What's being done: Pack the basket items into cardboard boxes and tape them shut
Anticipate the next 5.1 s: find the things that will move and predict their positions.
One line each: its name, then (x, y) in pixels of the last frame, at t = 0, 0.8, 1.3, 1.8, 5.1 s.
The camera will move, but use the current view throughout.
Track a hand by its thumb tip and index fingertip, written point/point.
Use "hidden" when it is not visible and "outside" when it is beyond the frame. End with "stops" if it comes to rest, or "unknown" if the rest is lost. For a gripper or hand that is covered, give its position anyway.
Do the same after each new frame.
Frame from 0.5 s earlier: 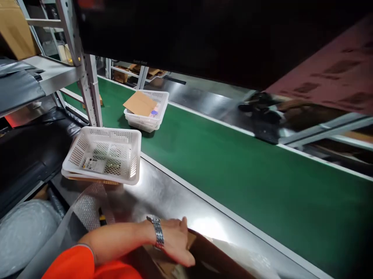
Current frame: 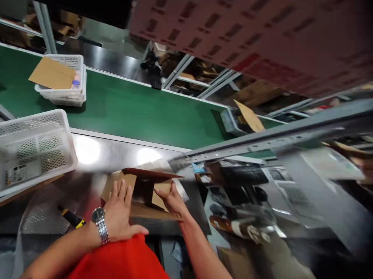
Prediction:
brown cardboard box: (143, 195) (140, 195) (137, 192) (146, 209) (140, 212)
yellow and black tape dispenser: hidden (194, 217) (178, 199) (201, 206) (181, 217)
left hand: (146, 228)/(131, 187) (128, 188)/(105, 157) (121, 176)/(113, 173) (135, 191)/(125, 180) (116, 194)/(109, 195)
right hand: (154, 187)/(160, 178) (165, 195)/(160, 188) (172, 201)/(179, 193) (202, 210)/(204, 200) (192, 215)/(166, 198)

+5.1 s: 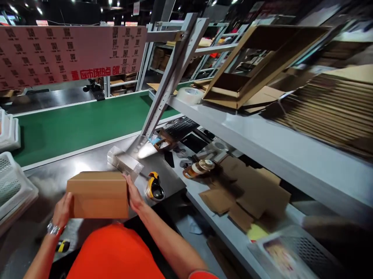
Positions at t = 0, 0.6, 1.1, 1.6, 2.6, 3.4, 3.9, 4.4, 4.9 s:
brown cardboard box: (98, 195) (90, 193) (98, 190) (101, 206) (104, 188) (102, 188) (99, 189) (99, 190) (99, 196)
bubble-wrapped product box: (125, 163) (122, 166) (128, 155) (97, 187) (95, 191) stops
left hand: (71, 190)/(76, 198) (62, 190)/(69, 193) (72, 196)/(76, 190) (77, 196)/(81, 184) (94, 200)/(89, 188) (93, 194)/(74, 181) (86, 187)/(72, 180) (84, 186)/(80, 182) (85, 187)/(80, 181)
right hand: (129, 174)/(118, 174) (119, 170)/(123, 166) (126, 156)/(131, 145) (98, 190)/(96, 172) unknown

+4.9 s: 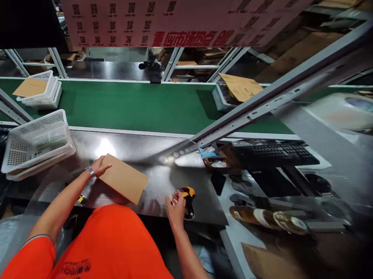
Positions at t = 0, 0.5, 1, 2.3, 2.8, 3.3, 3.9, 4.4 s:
clear bubble wrap sheet: (50, 190) (50, 190) (50, 190) (50, 190) (44, 223) (39, 252) (53, 237) (56, 233)
left hand: (112, 165)/(109, 157) (102, 174)/(97, 177) (108, 180)/(107, 166) (90, 172)/(87, 168) unknown
right hand: (166, 194)/(173, 190) (123, 182)/(120, 175) (124, 180)/(118, 172) unknown

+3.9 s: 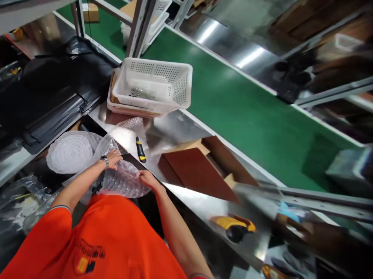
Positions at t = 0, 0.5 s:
left hand: (115, 168)/(121, 161) (115, 158)/(119, 156)
right hand: (140, 179)/(137, 179) (139, 170)/(138, 170)

